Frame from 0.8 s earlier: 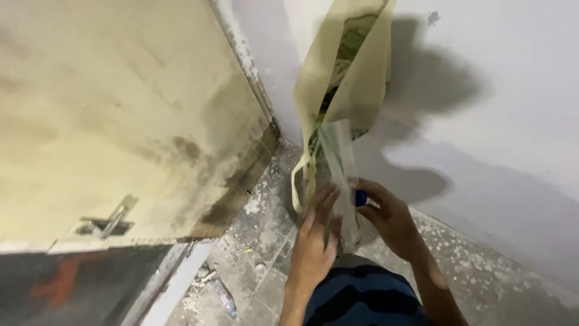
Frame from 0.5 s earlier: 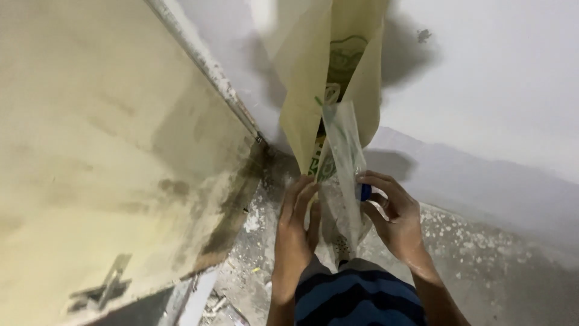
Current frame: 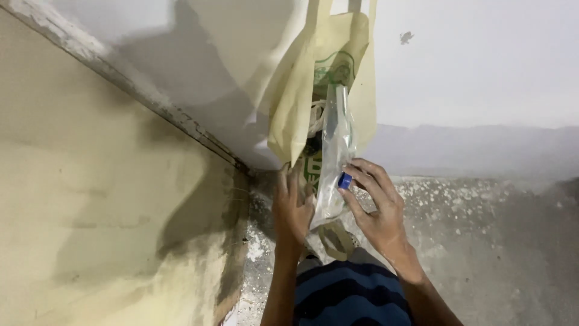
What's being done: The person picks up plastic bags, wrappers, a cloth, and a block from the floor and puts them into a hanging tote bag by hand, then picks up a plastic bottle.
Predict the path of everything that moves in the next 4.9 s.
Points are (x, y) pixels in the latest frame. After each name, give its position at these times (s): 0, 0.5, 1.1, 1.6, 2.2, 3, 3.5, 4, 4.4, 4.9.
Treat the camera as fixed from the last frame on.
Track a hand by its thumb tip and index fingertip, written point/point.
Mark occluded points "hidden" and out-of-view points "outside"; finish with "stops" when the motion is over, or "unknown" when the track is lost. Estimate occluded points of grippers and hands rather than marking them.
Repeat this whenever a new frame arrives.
clear plastic bag bunched with a blue block: (336, 158) (315, 113) (321, 114) (322, 127) hidden hidden hidden hidden hidden hidden
pale yellow tote bag with green print: (321, 109) (326, 118) (326, 117) (327, 107) (310, 105) (310, 105) hidden hidden hidden hidden
left hand: (312, 189)/(299, 159) (280, 185)/(270, 159) (284, 188)/(281, 162) (293, 199)/(289, 176) (326, 242)/(307, 223) outside outside outside outside outside
right hand: (341, 192)/(344, 169) (314, 153)/(316, 129) (310, 157)/(320, 131) (303, 203)/(302, 177) (352, 233)/(337, 209) outside outside outside outside outside

